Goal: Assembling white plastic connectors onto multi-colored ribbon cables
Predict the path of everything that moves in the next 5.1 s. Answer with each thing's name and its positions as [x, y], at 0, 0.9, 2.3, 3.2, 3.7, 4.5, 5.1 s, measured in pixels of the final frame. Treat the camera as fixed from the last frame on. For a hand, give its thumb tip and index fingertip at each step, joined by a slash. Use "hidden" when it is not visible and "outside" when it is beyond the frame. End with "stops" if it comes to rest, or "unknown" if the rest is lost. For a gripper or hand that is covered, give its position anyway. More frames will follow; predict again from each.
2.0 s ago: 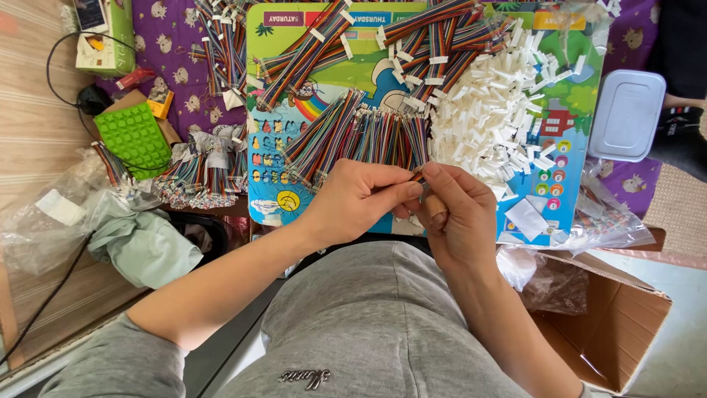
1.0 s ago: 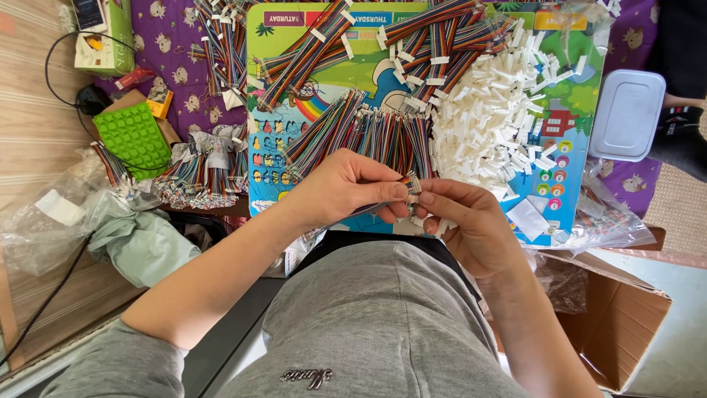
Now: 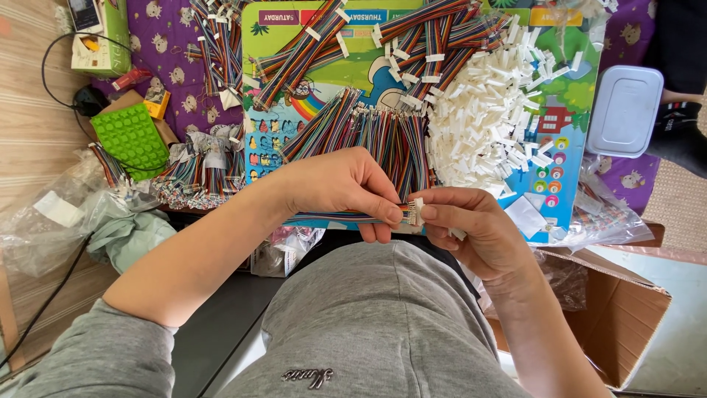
multi-colored ribbon cable: [337, 216] [333, 213] [338, 218] [336, 219] [336, 216] [340, 220] [336, 236]
white plastic connector: [419, 210] [413, 209] [413, 209] [410, 211] [405, 203] [415, 207] [416, 216]
left hand: [397, 221]/[404, 224] [397, 218]/[404, 222] [397, 220]/[403, 220] [396, 220]/[402, 220] [396, 215]/[401, 217] [399, 194]/[403, 199] [393, 206]/[399, 224]
right hand: [426, 217]/[414, 199] [418, 215]/[411, 197] [414, 213]/[412, 202] [409, 217]/[410, 206] [403, 209]/[405, 201] [410, 209]/[409, 202] [410, 223]/[408, 209]

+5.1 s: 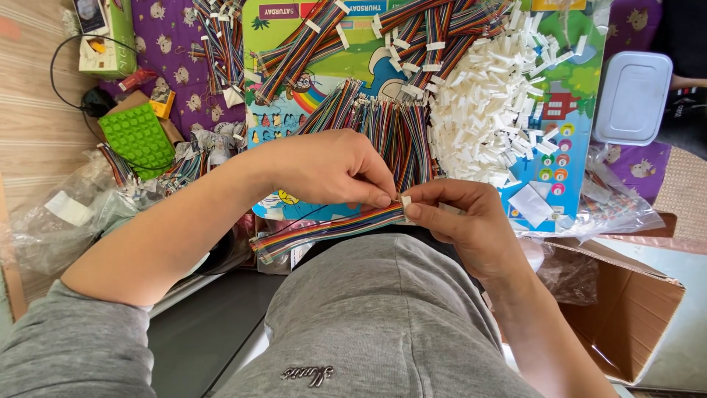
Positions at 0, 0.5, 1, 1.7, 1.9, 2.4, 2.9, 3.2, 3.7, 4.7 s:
multi-colored ribbon cable: [329, 228] [330, 224] [329, 216] [385, 198] [391, 190] [383, 174] [287, 55] [295, 40] stops
white plastic connector: [407, 206] [408, 206] [407, 197] [409, 192] [415, 184] [406, 176] [312, 1] outside stops
multi-colored ribbon cable: hidden hidden hidden hidden hidden hidden hidden [422, 156] [437, 133] [378, 175]
left hand: [387, 198]/[393, 216] [390, 191]/[396, 210] [392, 184]/[401, 200] [392, 187]/[387, 207] [402, 185]/[392, 205] [392, 183]/[380, 200] [312, 30]/[306, 4] [394, 161]/[400, 164] [426, 179]/[419, 173] [414, 115]/[423, 132]
right hand: [405, 215]/[404, 201] [404, 213]/[404, 201] [408, 208]/[408, 198] [406, 197]/[405, 189] [410, 193]/[412, 185] [404, 185]/[406, 181] [413, 192]/[442, 189] [423, 188]/[431, 194] [422, 194]/[413, 197] [435, 173]/[419, 173]

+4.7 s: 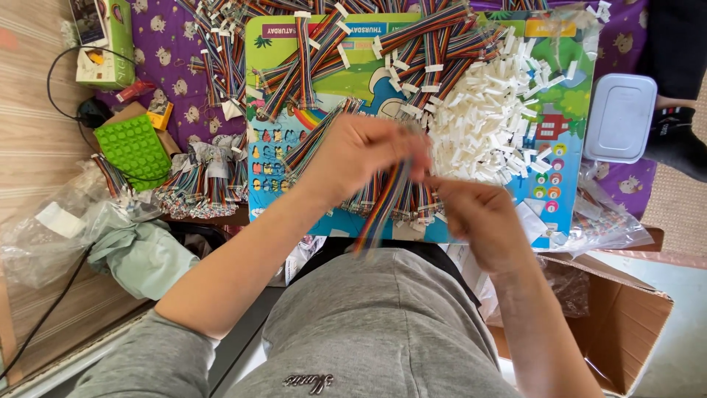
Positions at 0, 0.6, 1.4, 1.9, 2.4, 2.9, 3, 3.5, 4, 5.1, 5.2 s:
multi-colored ribbon cable: [387, 193] [389, 216] [371, 210] [359, 221] [371, 219] [344, 213] [344, 212] [345, 214] stops
white plastic connector: hidden hidden [449, 206] [424, 174] [415, 200] [416, 209] [416, 210] [415, 210] [415, 210] [420, 197] [427, 203]
left hand: [423, 136]/[430, 153] [428, 193]/[430, 193] [418, 182]/[418, 184] [409, 208]/[412, 211] [410, 218]/[414, 223] [396, 223]/[399, 223] [396, 221]/[397, 224] [395, 222]/[400, 227] [395, 224]/[401, 226] [407, 210]/[410, 212] [404, 218]/[407, 220]
right hand: [439, 190]/[424, 190] [435, 154]/[427, 175] [441, 162]/[412, 158] [427, 189]/[417, 173] [419, 213]/[413, 200] [424, 216]/[415, 199] [422, 218]/[412, 200] [418, 218]/[412, 203] [416, 220]/[412, 208] [427, 210]/[420, 194] [427, 211]/[423, 183]

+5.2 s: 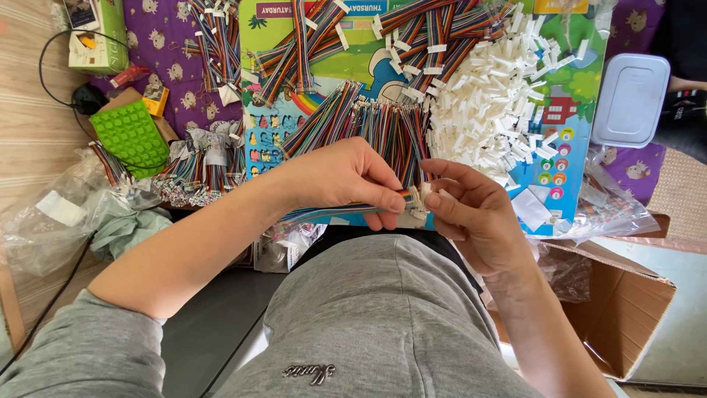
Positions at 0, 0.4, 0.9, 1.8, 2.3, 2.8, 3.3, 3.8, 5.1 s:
multi-colored ribbon cable: [342, 209] [349, 204] [353, 206] [405, 204] [405, 204] [400, 183] [315, 36] [297, 46] [297, 46]
white plastic connector: [425, 193] [427, 204] [430, 207] [420, 204] [418, 203] [420, 184] [337, 27] outside outside
multi-colored ribbon cable: hidden hidden hidden hidden hidden hidden hidden [418, 150] [391, 210]
left hand: [402, 207]/[406, 209] [402, 216]/[408, 216] [401, 215]/[409, 220] [394, 208]/[391, 224] [395, 207]/[388, 224] [398, 188]/[389, 201] [334, 49]/[338, 32] [427, 182]/[442, 176] [440, 180]/[438, 186]
right hand: [427, 200]/[423, 170] [428, 212]/[424, 195] [425, 212]/[420, 196] [407, 203]/[407, 198] [405, 204]/[406, 198] [410, 193]/[411, 186] [419, 185]/[434, 191] [428, 188]/[425, 196] [439, 140]/[426, 152]

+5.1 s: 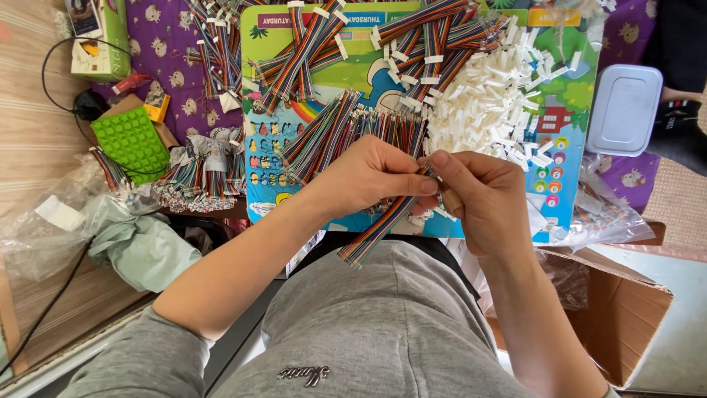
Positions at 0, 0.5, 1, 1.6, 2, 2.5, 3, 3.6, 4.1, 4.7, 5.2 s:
multi-colored ribbon cable: [387, 219] [382, 219] [379, 219] [381, 218] [377, 222] [375, 225] [373, 208] [351, 232] [340, 225] [338, 217] [338, 215]
white plastic connector: hidden hidden hidden hidden hidden hidden [450, 190] [409, 207] [417, 211] stops
left hand: [435, 190]/[433, 196] [429, 188]/[431, 193] [429, 189]/[431, 194] [434, 191]/[433, 196] [429, 191]/[430, 195] [431, 196]/[435, 196] [417, 181]/[420, 185] [403, 222]/[406, 225] stops
right hand: [434, 151]/[421, 162] [448, 154]/[420, 167] [454, 148]/[419, 158] [446, 171]/[435, 168] [457, 171]/[432, 177] [423, 167]/[421, 166] [463, 169]/[439, 147] [415, 213]/[410, 199] [424, 217]/[415, 206] [419, 220]/[414, 203] [416, 216]/[412, 205]

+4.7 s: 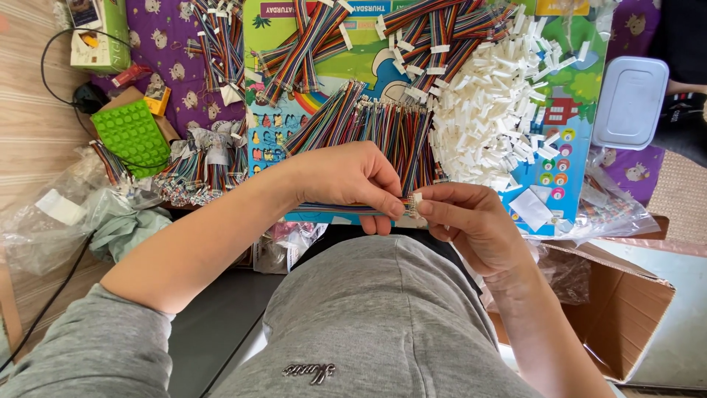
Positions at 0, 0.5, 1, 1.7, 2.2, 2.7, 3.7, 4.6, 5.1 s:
multi-colored ribbon cable: [340, 209] [340, 207] [341, 209] [374, 208] [389, 209] [388, 206] [401, 198] stops
left hand: [403, 217]/[407, 217] [401, 217]/[407, 219] [402, 216]/[407, 219] [403, 207]/[408, 215] [397, 206]/[394, 222] [405, 200]/[404, 217] [399, 186]/[388, 198] [407, 192]/[394, 205] [404, 185]/[395, 194]
right hand: [422, 212]/[416, 195] [419, 208]/[414, 198] [419, 211]/[419, 202] [413, 203]/[414, 195] [412, 206]/[410, 197] [417, 200]/[414, 193] stops

